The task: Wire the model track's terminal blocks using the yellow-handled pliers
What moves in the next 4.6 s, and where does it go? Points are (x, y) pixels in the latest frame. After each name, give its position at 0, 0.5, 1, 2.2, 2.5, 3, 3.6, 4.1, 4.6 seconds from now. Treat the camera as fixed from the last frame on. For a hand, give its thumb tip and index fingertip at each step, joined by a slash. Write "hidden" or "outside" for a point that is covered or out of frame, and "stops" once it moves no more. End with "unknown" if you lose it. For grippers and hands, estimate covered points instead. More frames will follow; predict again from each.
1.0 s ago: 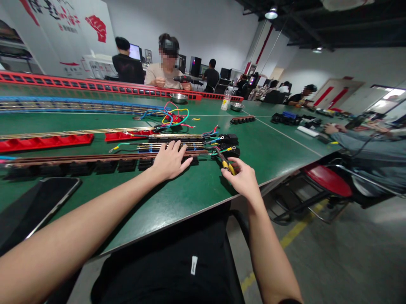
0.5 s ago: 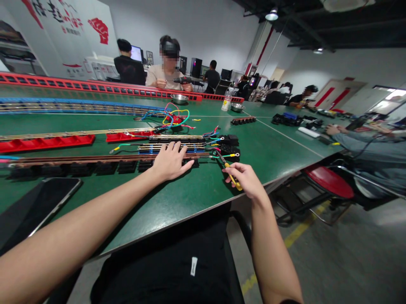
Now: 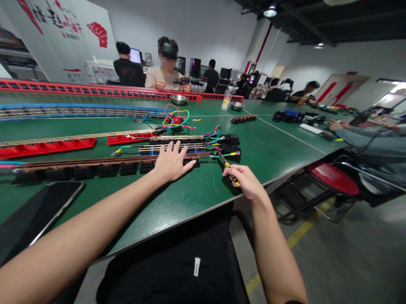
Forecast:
yellow-handled pliers: (229, 169) (246, 174) (228, 165) (215, 162) (216, 162) (217, 161) (229, 165) (226, 162) (222, 157)
black terminal block with wires: (233, 154) (233, 154) (233, 154) (233, 139) (233, 138) (234, 147) (233, 153) stops
right hand: (225, 168)/(224, 176) (245, 171)/(242, 180) (236, 153)/(226, 164) (209, 177)/(214, 179) (210, 177)/(214, 179) (213, 170)/(214, 171) (232, 159)/(224, 166) (225, 161)/(221, 163) (217, 165)/(217, 161)

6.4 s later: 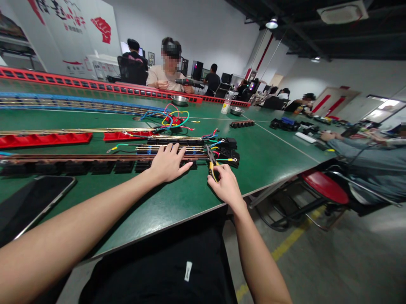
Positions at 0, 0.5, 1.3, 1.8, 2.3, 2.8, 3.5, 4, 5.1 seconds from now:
yellow-handled pliers: (213, 164) (223, 158) (221, 158) (222, 162) (222, 162) (216, 167) (215, 165) hidden (210, 162)
right hand: (210, 176)/(210, 172) (220, 166)/(223, 169) (217, 164)/(215, 161) (228, 160)/(222, 162) (228, 157)/(221, 163) (221, 158)/(212, 168) (217, 158)/(211, 167) unknown

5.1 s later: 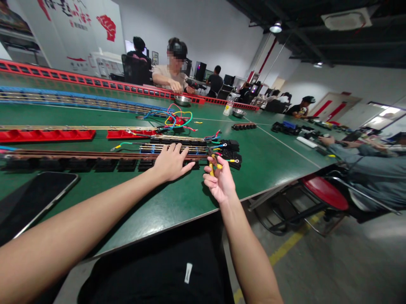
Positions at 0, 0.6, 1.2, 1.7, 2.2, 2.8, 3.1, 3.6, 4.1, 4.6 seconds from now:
yellow-handled pliers: (214, 164) (215, 163) (225, 171) (235, 178) (234, 176) (230, 176) (223, 174) stops
right hand: (217, 157)/(211, 158) (217, 157)/(212, 159) (228, 165)/(218, 169) (247, 172)/(230, 180) (245, 169)/(228, 178) (232, 175)/(225, 178) (222, 184)/(222, 184) (221, 192)/(223, 185) (221, 187)/(223, 181) (218, 189)/(222, 184)

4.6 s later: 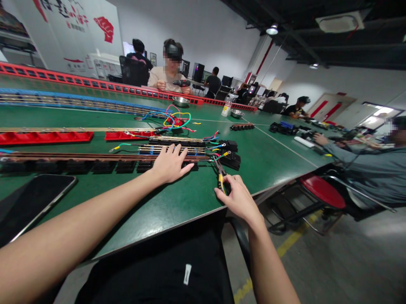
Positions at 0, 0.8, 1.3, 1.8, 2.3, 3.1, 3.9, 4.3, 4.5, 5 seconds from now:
yellow-handled pliers: (221, 177) (223, 177) (228, 183) (226, 179) (228, 182) (226, 168) (215, 167) (214, 168) (214, 167) (217, 169)
black terminal block with wires: (231, 160) (231, 160) (231, 160) (231, 160) (231, 160) (231, 160) (233, 153) (233, 148) (233, 147) (233, 154)
right hand: (217, 189)/(220, 184) (221, 188)/(223, 183) (225, 179)/(222, 185) (231, 173)/(224, 176) (236, 174)/(231, 182) (236, 160)/(224, 166) (209, 174)/(217, 176) (207, 179)/(214, 178) (208, 179)/(215, 177) (214, 174)/(218, 177)

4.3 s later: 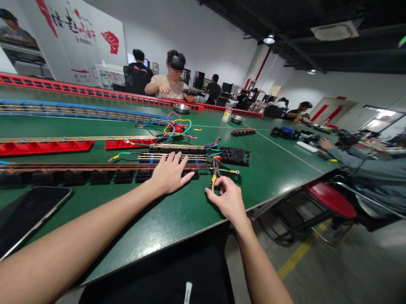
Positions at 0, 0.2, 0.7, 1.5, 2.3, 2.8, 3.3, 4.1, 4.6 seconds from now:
black terminal block with wires: (235, 156) (235, 155) (235, 162) (233, 167) stops
right hand: (208, 189)/(216, 187) (209, 189)/(217, 187) (215, 183)/(220, 186) (221, 179)/(223, 185) (210, 184)/(218, 179) (213, 187)/(220, 170) (216, 188)/(216, 175) (217, 182)/(213, 171) (231, 175)/(220, 174)

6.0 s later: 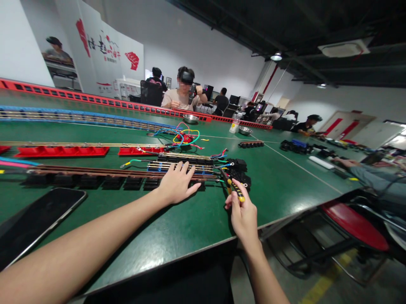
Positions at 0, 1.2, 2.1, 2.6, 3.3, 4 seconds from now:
yellow-handled pliers: (232, 184) (238, 179) (241, 175) (242, 176) (240, 174) (225, 180)
right hand: (234, 191)/(234, 180) (248, 174)/(242, 173) (253, 162)/(245, 169) (256, 163)/(246, 170) (249, 164)/(240, 166) (225, 189)/(221, 186)

